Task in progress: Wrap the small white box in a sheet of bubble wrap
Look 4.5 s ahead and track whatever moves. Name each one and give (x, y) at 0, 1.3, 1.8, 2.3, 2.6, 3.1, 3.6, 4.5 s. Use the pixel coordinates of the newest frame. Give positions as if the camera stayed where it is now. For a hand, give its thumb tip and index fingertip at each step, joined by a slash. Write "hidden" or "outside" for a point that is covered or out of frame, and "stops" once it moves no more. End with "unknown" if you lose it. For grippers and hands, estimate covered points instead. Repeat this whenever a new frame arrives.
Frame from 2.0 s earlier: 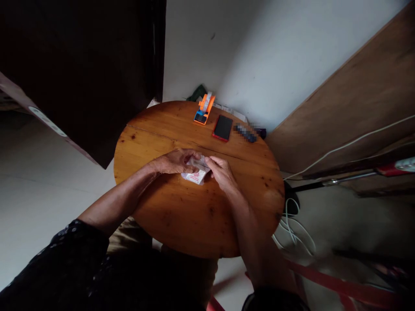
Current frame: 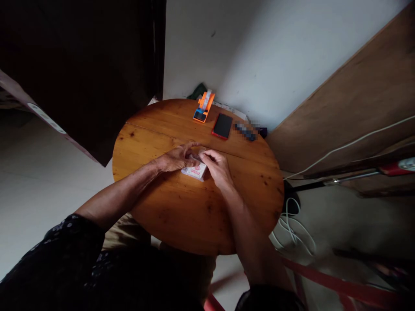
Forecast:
left hand: (198, 164)/(200, 145) (194, 159)/(197, 157) (194, 159)/(197, 157) (193, 159)/(197, 157) (193, 158)/(197, 158) (193, 161)/(197, 159) (193, 159)/(193, 154) (196, 161)/(195, 154)
right hand: (200, 153)/(199, 157) (202, 158)/(199, 161) (199, 165)/(194, 164) (211, 155)/(212, 146) (202, 154)/(203, 147) (203, 147)/(205, 142) (200, 158)/(195, 155) (209, 157)/(200, 155)

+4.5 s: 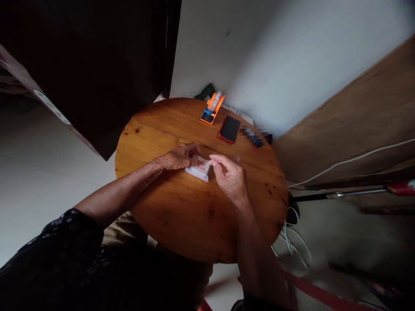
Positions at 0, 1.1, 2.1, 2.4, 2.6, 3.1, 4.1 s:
left hand: (201, 163)/(201, 156) (190, 148)/(192, 146) (200, 161)/(199, 160) (201, 161)/(199, 160) (200, 161)/(199, 160) (193, 144)/(192, 145) (202, 158)/(200, 156)
right hand: (215, 161)/(206, 158) (216, 160)/(215, 151) (205, 163)/(200, 165) (205, 166)/(200, 165) (205, 166)/(199, 167) (222, 158)/(220, 160) (210, 158)/(206, 160)

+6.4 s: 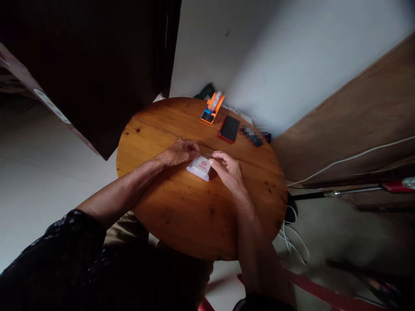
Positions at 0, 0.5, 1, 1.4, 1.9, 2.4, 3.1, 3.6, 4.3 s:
small white box: (201, 166) (202, 167) (201, 168) (200, 168) (199, 169) (203, 167) (202, 171) (190, 179) hidden
sheet of bubble wrap: (200, 168) (200, 169) (199, 169) (199, 169) (197, 170) (202, 168) (205, 169) (205, 171) (209, 159)
left hand: (198, 154)/(197, 155) (201, 159)/(199, 158) (202, 160)/(200, 159) (201, 160)/(199, 159) (200, 159)/(198, 158) (194, 153)/(195, 153) (206, 163)/(205, 153) (205, 167)/(205, 163) (202, 154)/(199, 155)
right hand: (210, 160)/(210, 157) (211, 152)/(208, 155) (209, 160)/(205, 163) (209, 162)/(203, 166) (205, 167)/(199, 169) (219, 161)/(220, 159) (221, 153)/(219, 155) (241, 147)/(238, 149) (219, 152)/(225, 145)

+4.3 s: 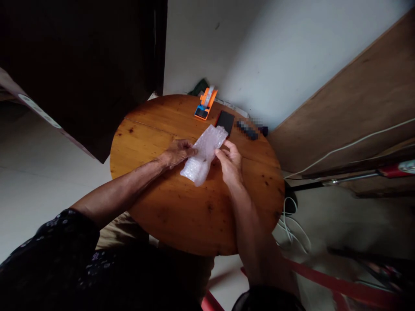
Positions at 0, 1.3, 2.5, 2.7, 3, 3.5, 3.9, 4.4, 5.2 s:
small white box: hidden (195, 173) (195, 173) (195, 173) (195, 173) (195, 173) (195, 173) (244, 157) (249, 163)
sheet of bubble wrap: (204, 155) (205, 164) (201, 170) (199, 165) (202, 160) (198, 160) stops
left hand: (196, 151)/(193, 152) (191, 147)/(189, 143) (201, 151)/(196, 124) (186, 142)/(188, 128) (181, 139)/(181, 127) (191, 154)/(188, 134) (179, 141)/(184, 126) (185, 170)/(202, 152) (183, 169)/(195, 150)
right hand: (214, 148)/(219, 140) (229, 143)/(223, 150) (212, 149)/(207, 152) (217, 147)/(212, 153) (233, 141)/(227, 147) (217, 155)/(222, 141) (220, 152)/(229, 134) (236, 160)/(237, 150) (204, 176)/(203, 156)

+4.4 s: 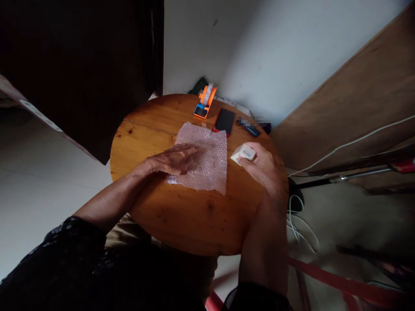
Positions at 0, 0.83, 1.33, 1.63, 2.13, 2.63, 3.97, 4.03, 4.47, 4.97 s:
small white box: (244, 155) (249, 161) (249, 161) (248, 161) (234, 140) (202, 160) stops
sheet of bubble wrap: (200, 158) (200, 158) (200, 158) (200, 158) (200, 158) (200, 158) (200, 158) (200, 158) (199, 152) (201, 148)
left hand: (185, 170)/(202, 151) (182, 169)/(194, 149) (186, 165)/(194, 154) (185, 165)/(196, 152) (185, 174)/(195, 157) (186, 172)/(197, 149) (190, 166)/(200, 148) (191, 164)/(202, 147) (195, 164)/(207, 158) (202, 159)/(199, 156)
right hand: (237, 158)/(237, 148) (204, 175)/(203, 155) (211, 166)/(208, 161) (242, 158)/(240, 146) (230, 147)/(237, 132) (205, 170)/(203, 147) (203, 169)/(205, 153) (205, 170)/(209, 157) (206, 184)/(206, 185) (212, 163)/(208, 168)

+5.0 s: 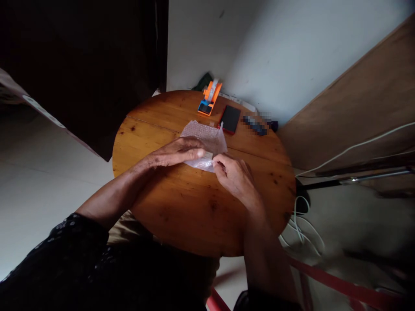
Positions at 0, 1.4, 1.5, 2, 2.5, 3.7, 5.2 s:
sheet of bubble wrap: (205, 148) (208, 154) (207, 153) (204, 151) (199, 150) (202, 148) (217, 156)
left hand: (206, 158)/(203, 155) (202, 155)/(198, 156) (202, 155)/(199, 155) (203, 153)/(203, 152) (184, 152)/(190, 145) (185, 152)/(180, 152) (204, 166)/(206, 165)
right hand: (216, 163)/(212, 168) (213, 157)/(212, 160) (214, 158)/(213, 160) (213, 158)/(208, 156) (202, 164)/(197, 157) (203, 164)/(197, 158) (224, 167)/(235, 157)

